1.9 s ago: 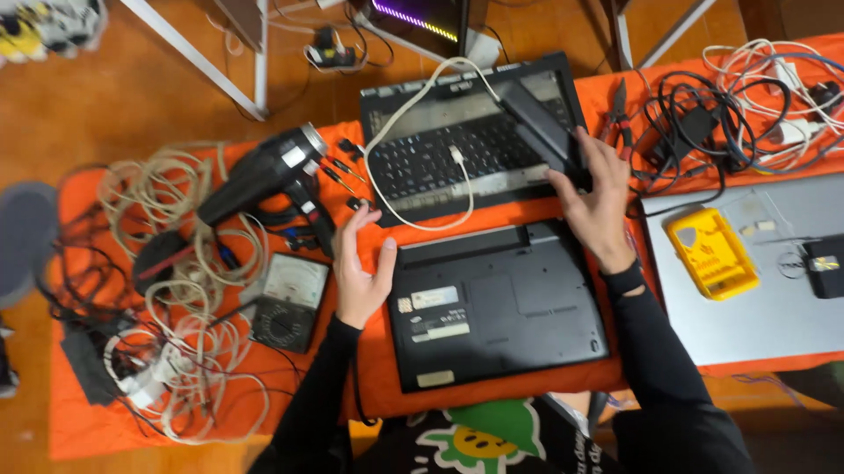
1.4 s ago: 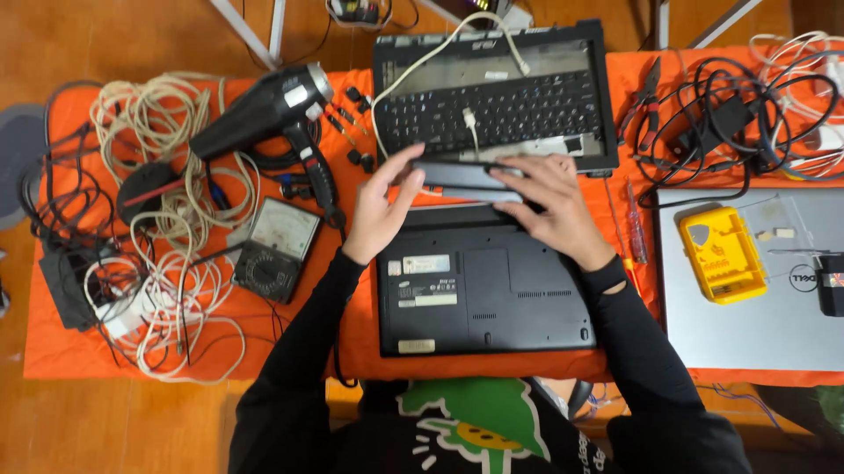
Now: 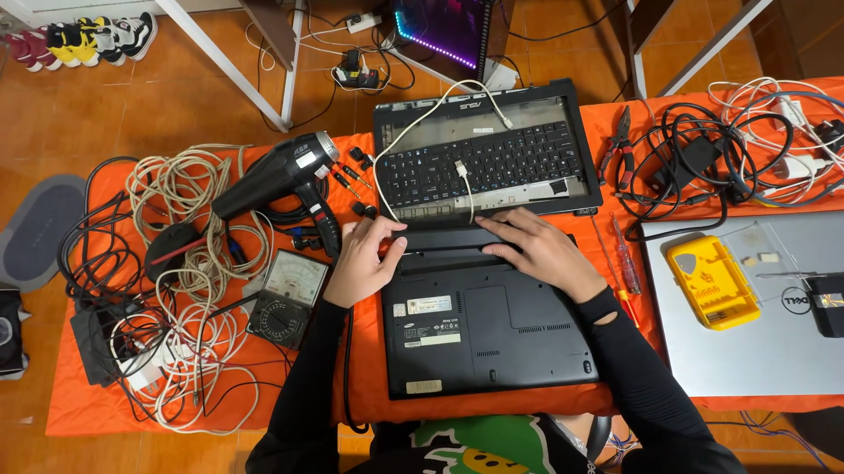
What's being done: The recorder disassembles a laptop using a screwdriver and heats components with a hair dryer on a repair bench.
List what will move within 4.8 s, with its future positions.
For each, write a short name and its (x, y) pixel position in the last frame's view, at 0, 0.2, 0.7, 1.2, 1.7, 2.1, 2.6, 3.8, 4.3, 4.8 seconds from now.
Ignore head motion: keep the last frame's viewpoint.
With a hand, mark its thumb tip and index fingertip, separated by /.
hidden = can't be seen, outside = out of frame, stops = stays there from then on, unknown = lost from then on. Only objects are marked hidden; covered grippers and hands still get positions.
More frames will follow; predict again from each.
black laptop battery: (452, 240) (452, 240) (449, 242) (450, 245) (451, 249) stops
left hand: (404, 242)/(402, 229) (403, 242)/(401, 229) (408, 244)/(405, 234) (405, 236)/(410, 234) (409, 238)/(414, 241) (403, 241)/(413, 244) (401, 242)/(410, 245) (409, 242)/(420, 249) (411, 272)/(413, 242) (421, 291)/(417, 249)
right hand: (486, 252)/(479, 217) (484, 254)/(478, 222) (487, 252)/(481, 224) (488, 253)/(482, 226) (491, 249)/(486, 231) (505, 236)/(510, 238) (507, 233)/(512, 243) (506, 238)/(515, 241) stops

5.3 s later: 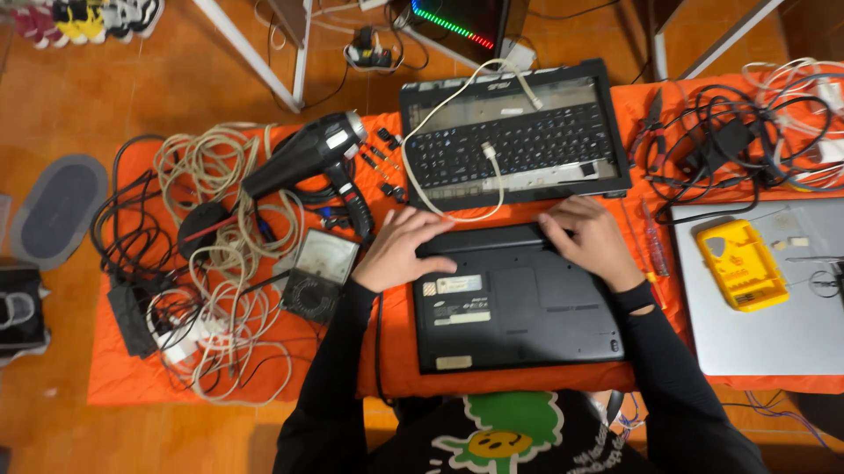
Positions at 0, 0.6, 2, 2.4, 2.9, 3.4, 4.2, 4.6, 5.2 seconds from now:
black hair dryer: (313, 149) (313, 149) (646, 224) (710, 208) (703, 227) (653, 230) (657, 242) (666, 235) (620, 234)
left hand: (453, 267)/(447, 224) (378, 203)/(327, 185) (649, 333)/(615, 272) (508, 293)/(502, 274) (397, 253)/(381, 224) (407, 250)/(399, 218) (402, 249)/(393, 217) (400, 248)/(393, 218) (389, 250)/(386, 221)
right hand: (542, 221)/(548, 226) (543, 219)/(551, 225) (608, 274)/(588, 271) (653, 256)/(650, 266) (661, 266)/(662, 261) (645, 274)/(668, 298) (649, 286)/(673, 298) (653, 282)/(679, 287) (623, 281)/(632, 256)

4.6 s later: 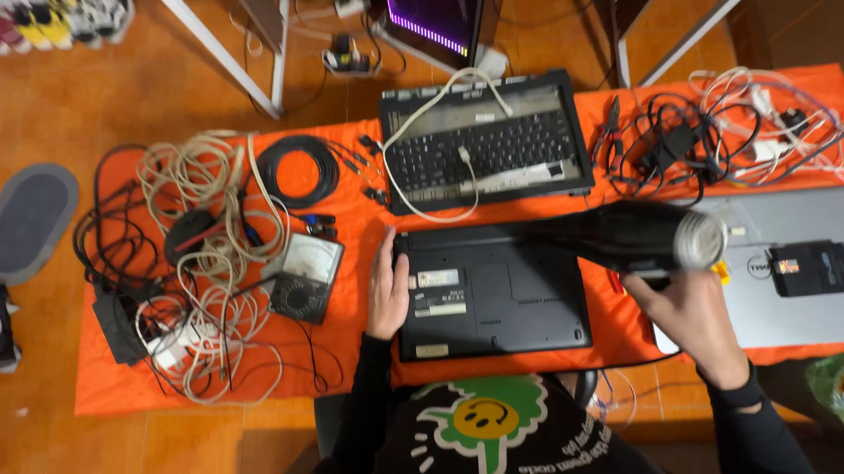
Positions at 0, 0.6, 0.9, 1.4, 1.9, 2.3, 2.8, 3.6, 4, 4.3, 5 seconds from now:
black hair dryer: (638, 237) (604, 240) (569, 248) (526, 248) (470, 243) (566, 254) (630, 263) (552, 275) (523, 286) (512, 291) (493, 302)
left hand: (401, 256)/(393, 228) (391, 258)/(387, 231) (384, 258)/(385, 232) (379, 262)/(386, 235) (367, 266)/(382, 235) (371, 266)/(384, 235) (377, 266)/(387, 235) (376, 264)/(388, 233) stops
right hand: (630, 279)/(652, 282) (604, 279)/(611, 256) (580, 287)/(609, 295) (545, 285)/(578, 295) (494, 275)/(522, 273) (581, 296)/(616, 309) (631, 303)/(648, 307) (571, 311)/(595, 308) (553, 319)/(572, 312) (544, 327)/(566, 322) (529, 335)/(545, 320)

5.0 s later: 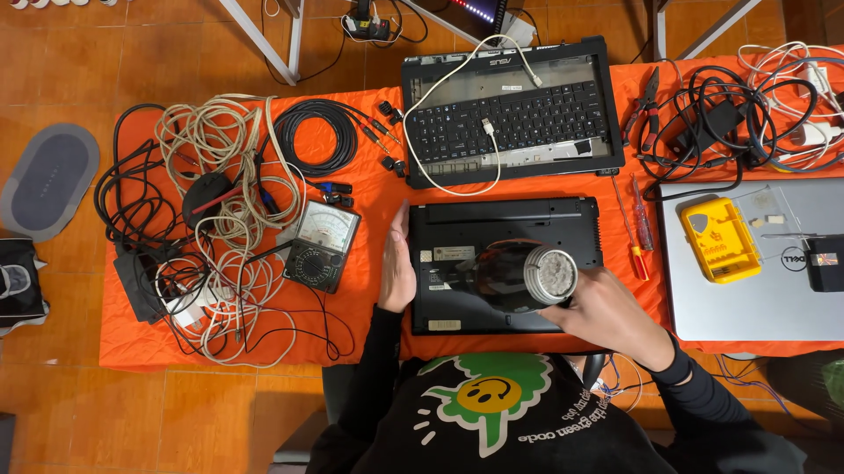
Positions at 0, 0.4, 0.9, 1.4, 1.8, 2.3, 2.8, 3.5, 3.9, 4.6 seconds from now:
black hair dryer: (514, 275) (531, 248) (508, 230) (501, 238) (481, 258) (504, 307) (602, 326) (692, 315) (695, 299) (673, 248)
right hand: (547, 311)/(565, 297) (547, 286)/(566, 278) (527, 269)/(547, 258) (522, 274)/(547, 270) (511, 294)/(536, 278) (543, 333)/(544, 297) (644, 361)/(649, 345) (689, 361)/(721, 359) (689, 344)/(720, 339) (669, 288)/(701, 289)

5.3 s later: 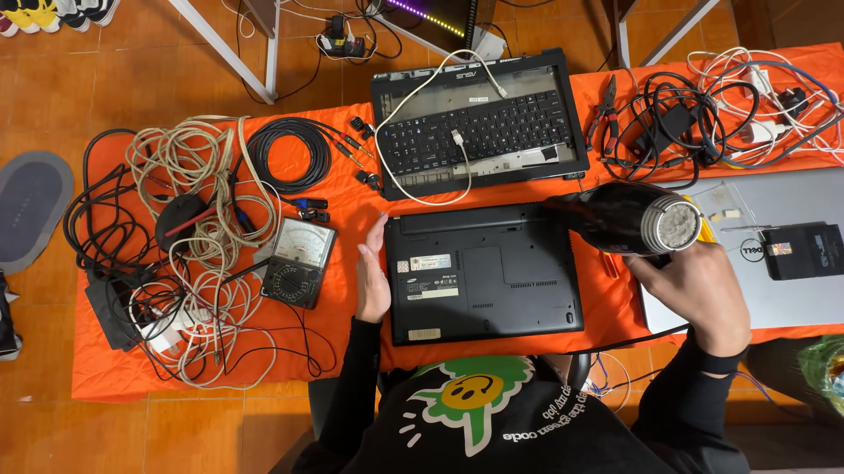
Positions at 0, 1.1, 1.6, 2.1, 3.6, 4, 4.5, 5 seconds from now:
black hair dryer: (629, 219) (552, 206) (445, 207) (431, 234) (657, 284) (604, 254) (711, 217) (738, 243)
left hand: (358, 247)/(384, 215) (355, 245)/(380, 214) (355, 246)/(366, 214) (335, 252)/(342, 220) (342, 240)/(360, 212) (338, 238)/(358, 211) (453, 263)/(446, 230) (549, 306)/(558, 272)
right hand: (631, 257)/(651, 252) (570, 243)/(593, 230) (474, 238)/(490, 217) (466, 255)/(471, 222) (646, 333)/(655, 300) (611, 295)/(624, 275) (674, 250)/(683, 254) (702, 271)/(716, 271)

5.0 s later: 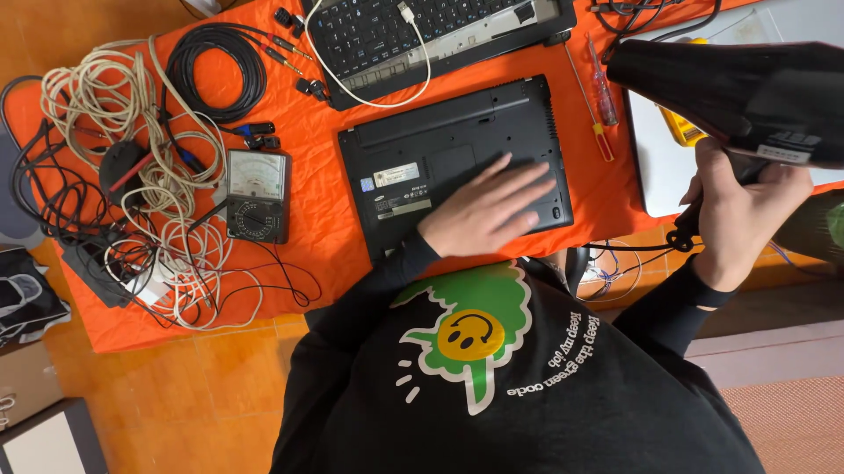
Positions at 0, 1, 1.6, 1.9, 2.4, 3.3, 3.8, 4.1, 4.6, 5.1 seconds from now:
black hair dryer: (752, 101) (691, 29) (742, 40) (565, 62) (268, 104) (260, 98) (263, 107) stops
left hand: (527, 210)/(538, 171) (393, 170)/(376, 136) (392, 178)/(382, 149) (464, 225)/(457, 184) (334, 221)/(326, 206) (308, 174)/(308, 176) (319, 166)/(288, 163) (362, 113)/(339, 87) (371, 117)/(369, 93) (376, 119)/(377, 101)
right hand: (704, 144)/(721, 143) (708, 90)/(729, 98) (705, 84)/(684, 103) (546, 109)/(527, 134) (360, 193)/(343, 165) (424, 144)/(414, 127) (558, 26)/(564, 12) (552, 25)/(551, 19) (579, 33)/(563, 14) (580, 30)/(559, 25)

